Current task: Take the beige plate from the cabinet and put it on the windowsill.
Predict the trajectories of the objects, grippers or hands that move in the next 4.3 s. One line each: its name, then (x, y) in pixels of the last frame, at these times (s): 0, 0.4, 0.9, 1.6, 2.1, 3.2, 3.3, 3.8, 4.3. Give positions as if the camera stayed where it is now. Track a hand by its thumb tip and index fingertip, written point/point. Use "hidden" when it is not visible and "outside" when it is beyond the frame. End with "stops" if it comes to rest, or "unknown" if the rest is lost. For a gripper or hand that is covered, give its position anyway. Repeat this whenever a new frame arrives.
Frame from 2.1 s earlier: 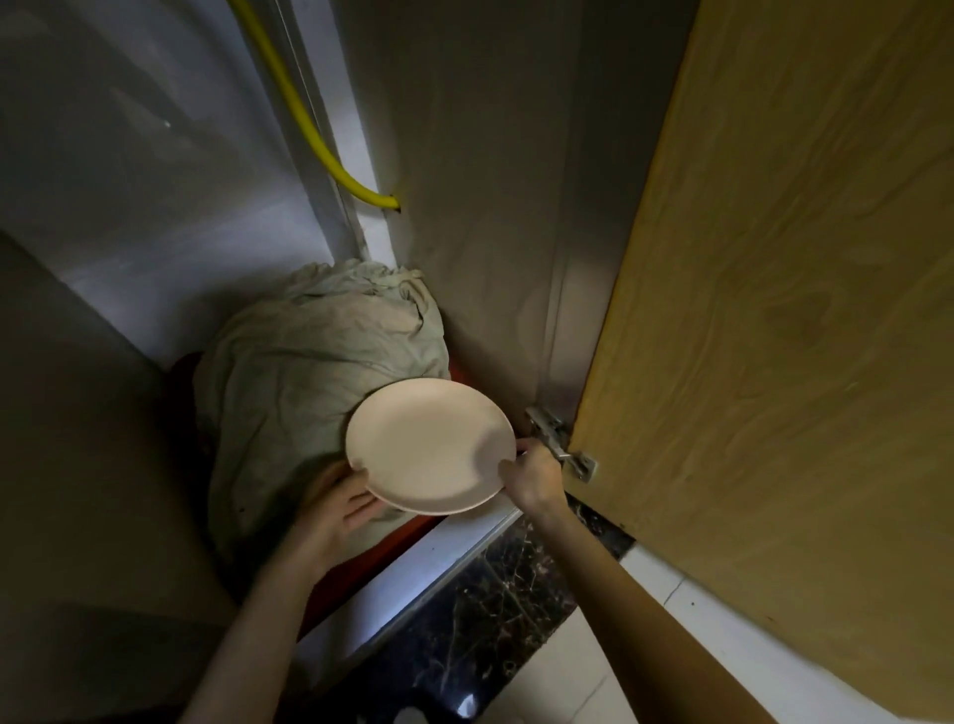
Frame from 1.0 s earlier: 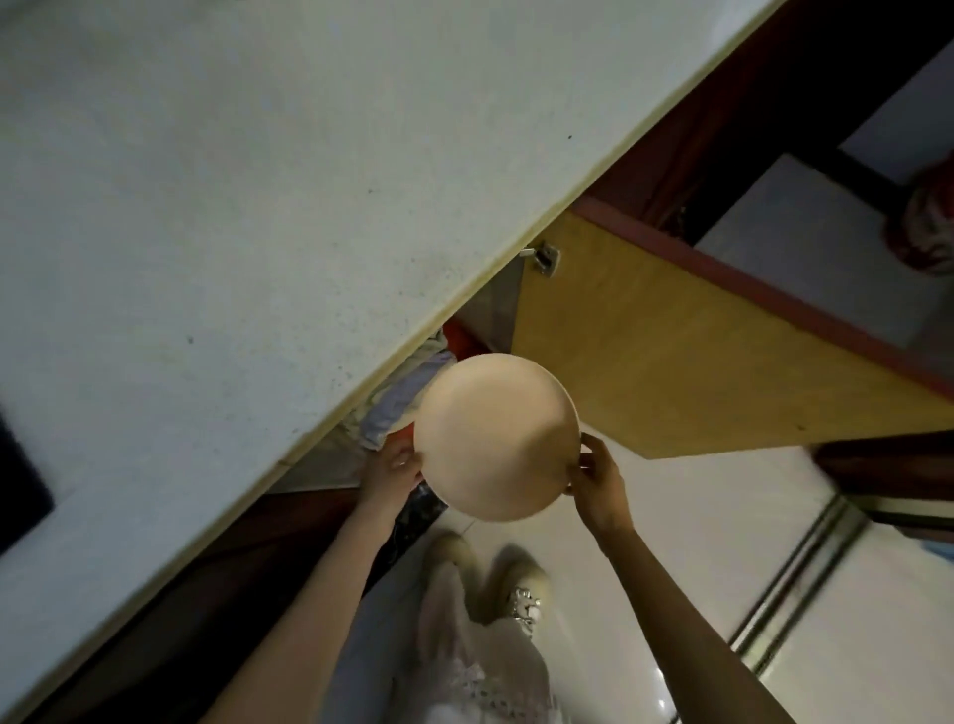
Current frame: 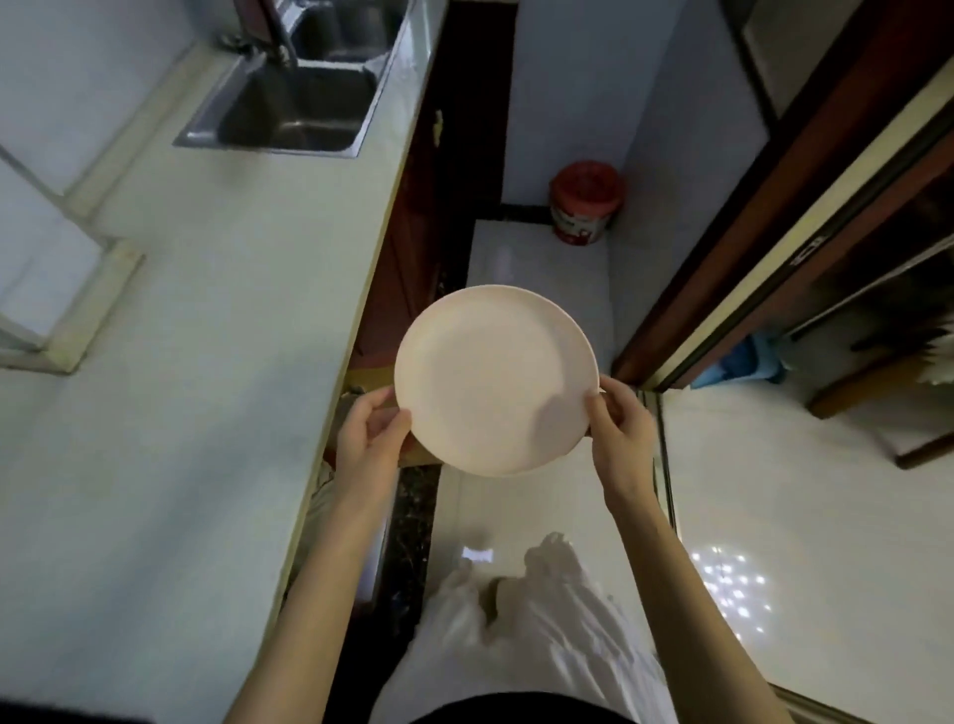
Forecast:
beige plate: (496, 379) (572, 343) (686, 237) (629, 117) (545, 56) outside outside outside outside
left hand: (411, 408)/(402, 382) (482, 357)/(480, 335) (613, 254)/(609, 239) (584, 134)/(569, 130) (510, 75)/(501, 75) outside outside outside outside
right hand: (587, 389)/(579, 372) (664, 362)/(658, 346) (767, 245)/(756, 237) (689, 114)/(680, 110) (594, 50)/(587, 46) outside outside outside outside

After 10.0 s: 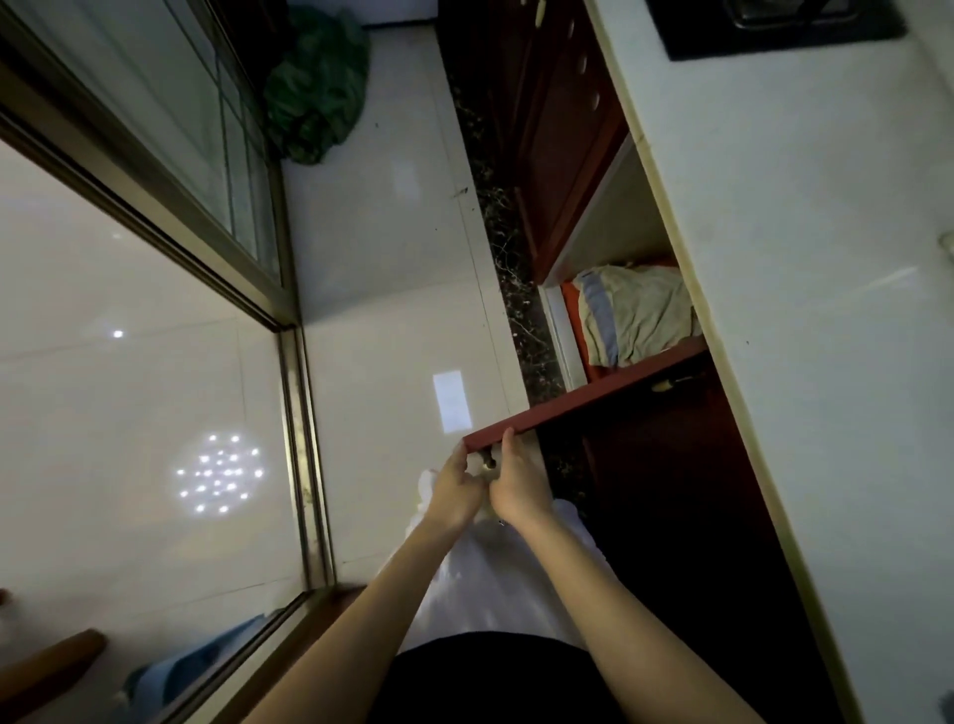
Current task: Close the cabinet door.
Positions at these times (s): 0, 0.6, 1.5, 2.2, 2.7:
red wooden cabinet door with tan inner side: (584, 421) (576, 399) (574, 320) (593, 281) (605, 277)
left hand: (480, 479)/(484, 443) (433, 425)/(453, 369) (479, 250)/(493, 190) (523, 176)/(566, 131) (554, 165)/(592, 118)
right hand: (494, 460)/(511, 420) (490, 414)/(491, 357) (516, 257)/(526, 217) (543, 200)/(588, 167) (569, 206)/(604, 167)

